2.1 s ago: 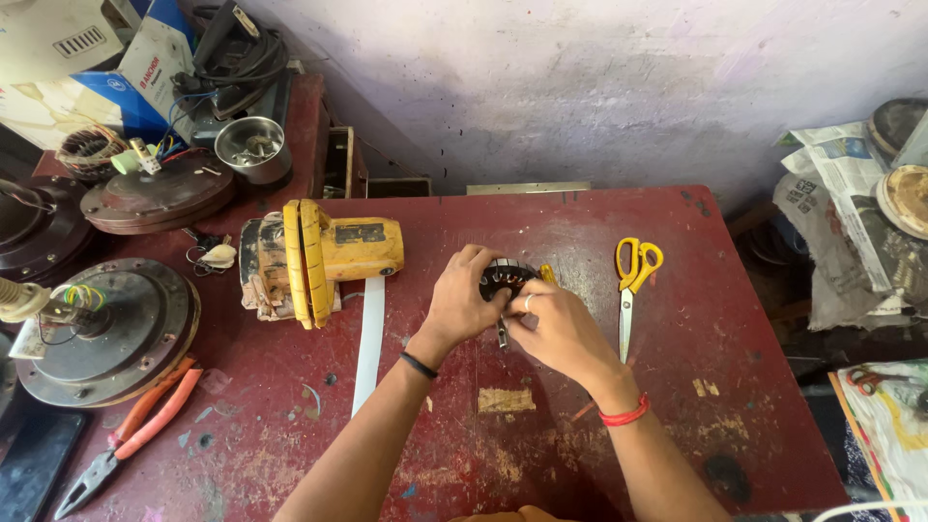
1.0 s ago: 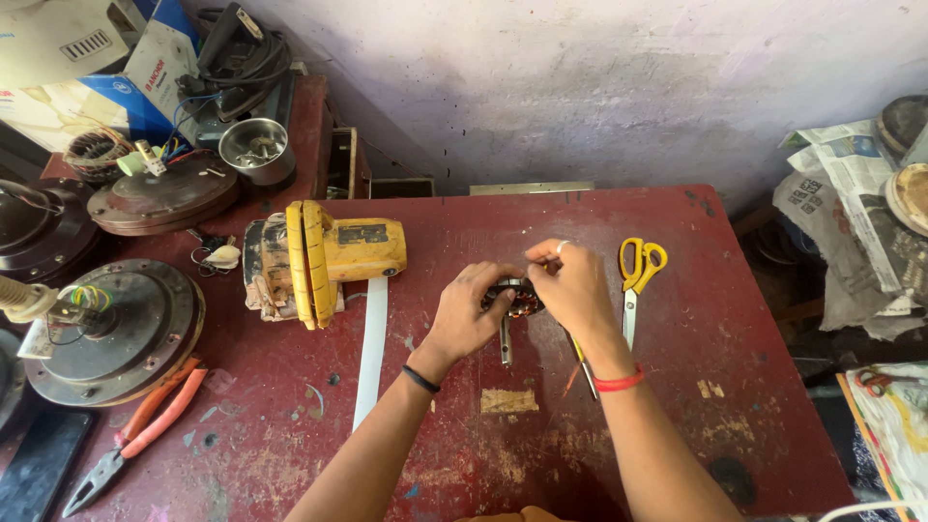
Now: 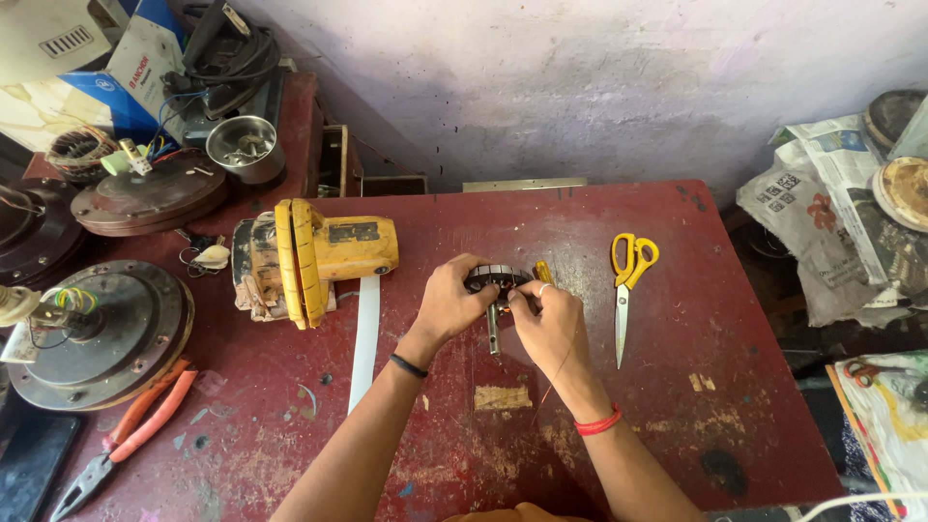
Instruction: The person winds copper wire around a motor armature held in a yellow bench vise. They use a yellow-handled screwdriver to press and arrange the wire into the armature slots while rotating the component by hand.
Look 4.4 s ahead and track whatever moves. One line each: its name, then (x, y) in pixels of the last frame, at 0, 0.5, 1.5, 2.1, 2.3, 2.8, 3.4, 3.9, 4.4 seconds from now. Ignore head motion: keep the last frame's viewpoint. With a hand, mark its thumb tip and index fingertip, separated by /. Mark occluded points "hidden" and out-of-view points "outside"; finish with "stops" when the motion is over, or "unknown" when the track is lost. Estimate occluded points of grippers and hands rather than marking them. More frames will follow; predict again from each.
thin copper wire: (551, 386) (549, 382) (541, 394) (537, 391) (537, 392) hidden hidden (487, 373) hidden
left hand: (492, 289)/(489, 273) (484, 273)/(493, 268) (488, 253)/(485, 277) (475, 277)/(482, 261) (478, 272)/(481, 261) (490, 274)/(486, 251) (488, 268)/(485, 246) (484, 265)/(481, 248) (479, 264)/(493, 257)
right hand: (516, 296)/(514, 299) (510, 293)/(507, 300) (500, 297)/(498, 316) (503, 310)/(500, 327) (501, 312)/(503, 329) (496, 330)/(496, 345) (447, 433)/(483, 449) outside/(478, 514) (609, 293)/(609, 302)

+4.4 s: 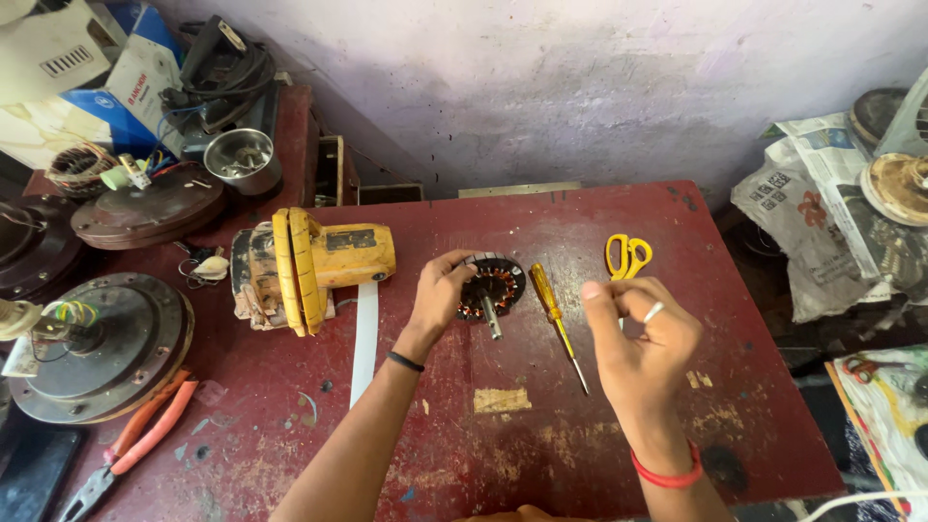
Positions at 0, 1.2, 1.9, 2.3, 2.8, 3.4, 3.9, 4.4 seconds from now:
thin copper wire: hidden hidden (534, 392) (527, 377) (529, 334) hidden hidden hidden
left hand: (470, 267)/(484, 260) (501, 295)/(496, 260) (502, 297)/(499, 268) (512, 302)/(501, 263) (497, 301)/(500, 279) (500, 306)/(500, 282) (482, 295)/(495, 283) (477, 288)/(482, 278)
right hand: (594, 290)/(595, 299) (505, 318)/(502, 320) (510, 260)/(515, 256) (513, 265)/(516, 264) (527, 287)/(526, 277) (512, 311)/(515, 298) (507, 316)/(504, 312) (501, 340)/(498, 338)

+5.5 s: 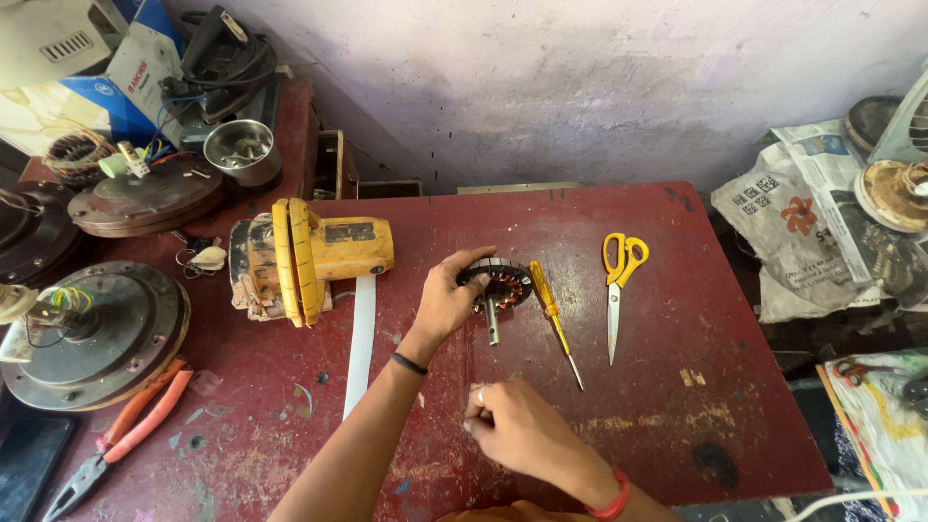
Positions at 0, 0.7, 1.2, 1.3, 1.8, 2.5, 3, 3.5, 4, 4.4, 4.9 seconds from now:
black motor armature with shaft: (493, 284) (491, 280) (497, 282) (498, 283) (492, 279) (491, 319) (487, 334) stops
yellow-handled screwdriver: (552, 315) (555, 313) (602, 264) (594, 262) (575, 258) (616, 274) (582, 304) (555, 297) (553, 287) (537, 250) (520, 234)
thin copper wire: (471, 362) (479, 424) stops
left hand: (485, 277)/(493, 250) (486, 269)/(486, 255) (497, 276)/(496, 258) (499, 278)/(497, 260) (496, 277)/(495, 261) (494, 332)/(499, 312) (483, 354)/(485, 330) stops
right hand: (471, 424)/(472, 425) (561, 343)/(567, 335) (540, 274)/(542, 266) (534, 268)/(535, 263) (522, 261)/(528, 261) (561, 289)/(560, 286) (529, 326)/(527, 326) (515, 316)/(513, 319) (506, 312)/(511, 316) (509, 292)/(511, 294) (501, 290)/(501, 293)

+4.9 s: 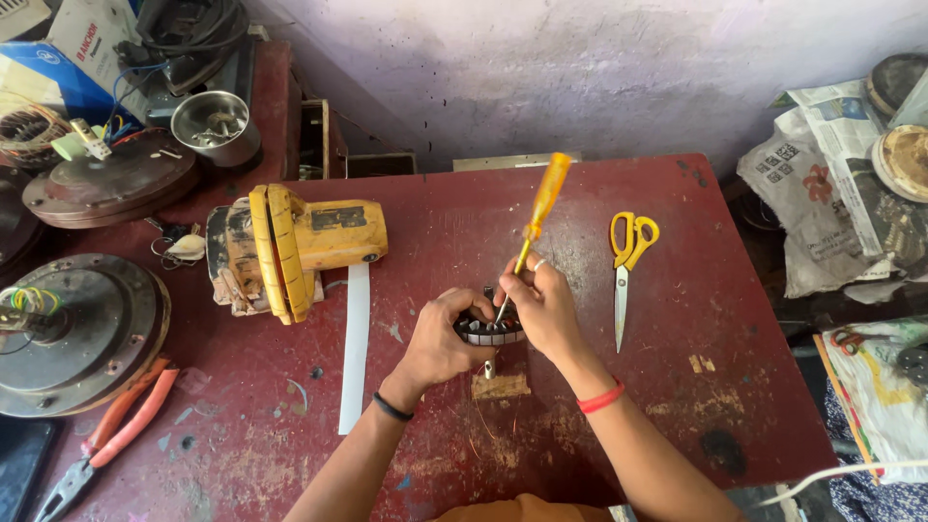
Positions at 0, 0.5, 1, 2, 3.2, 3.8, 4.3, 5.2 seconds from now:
black motor armature with shaft: (489, 326) (496, 316) (490, 282) (488, 275) (492, 274) (494, 282) stops
yellow-handled screwdriver: (534, 229) (586, 276) (580, 304) stops
thin copper wire: (483, 421) hidden hidden hidden (462, 429) (516, 395) (559, 368) (540, 349)
left hand: (486, 350)/(483, 320) (492, 337)/(499, 311) (483, 289)/(490, 267) (480, 271)/(479, 254) (482, 271)/(486, 262) (500, 284)/(493, 268) (492, 284)/(508, 256) (500, 281)/(512, 262)
right hand: (505, 278)/(504, 281) (572, 296)/(568, 299) (547, 310)/(552, 305) (488, 380)/(482, 384) (488, 306)/(488, 304) (510, 264)/(510, 260) (510, 258)/(516, 253) (525, 254)/(525, 247)

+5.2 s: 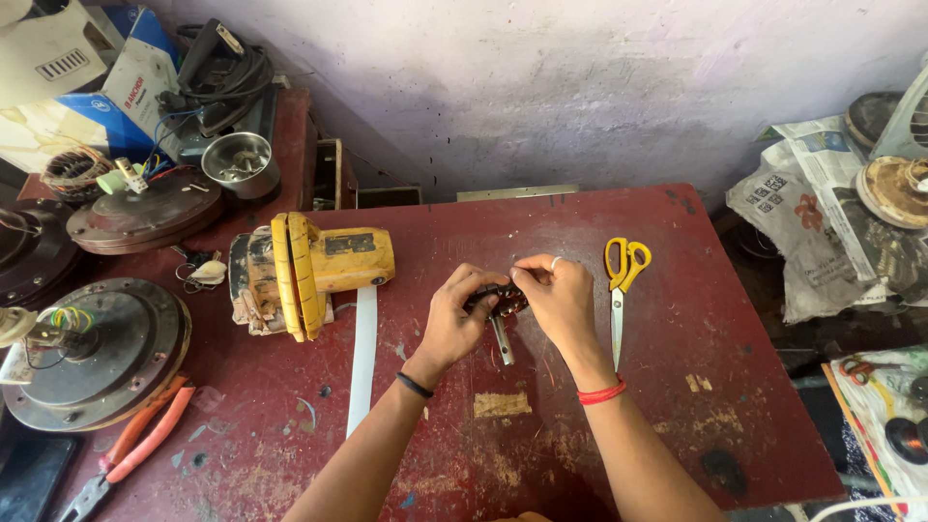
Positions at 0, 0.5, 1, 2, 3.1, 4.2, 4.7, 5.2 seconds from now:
thin copper wire: (534, 362) (517, 360) (518, 361) (508, 386) hidden hidden hidden hidden
left hand: (495, 299)/(505, 280) (491, 299)/(497, 276) (489, 299)/(495, 282) (483, 297)/(482, 274) (476, 281)/(470, 261) (489, 287)/(480, 279) (492, 300)/(480, 275) (478, 290)/(491, 270)
right hand: (518, 272)/(518, 267) (518, 307)/(520, 297) (517, 298)/(516, 291) (504, 341)/(499, 341) outside (477, 344)/(473, 346) (500, 365)/(489, 349) (493, 310)/(497, 312)

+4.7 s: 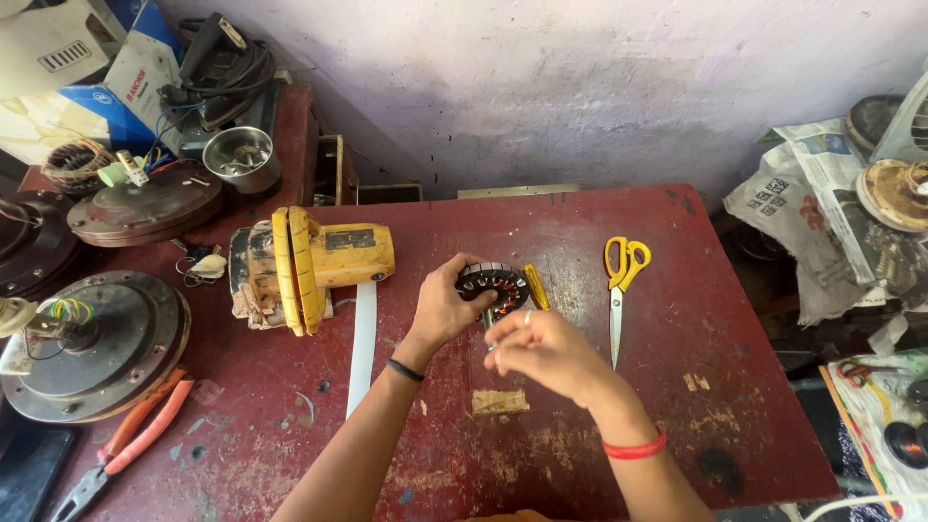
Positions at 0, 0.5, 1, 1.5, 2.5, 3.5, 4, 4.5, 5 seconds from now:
thin copper wire: hidden hidden hidden hidden (512, 409) (512, 370) (507, 370) (512, 374) hidden
left hand: (493, 294)/(482, 269) (480, 284)/(493, 264) (468, 301)/(498, 298) (483, 286)/(494, 269) (484, 289)/(499, 269) (481, 291)/(482, 273) (472, 291)/(479, 272) stops
right hand: (500, 358)/(490, 342) (494, 305)/(498, 307) (512, 293)/(510, 289) (511, 259)/(510, 257) (516, 282)/(518, 275) (508, 285)/(507, 278) (508, 285)/(508, 278) (503, 297)/(501, 295) (499, 333)/(495, 333)

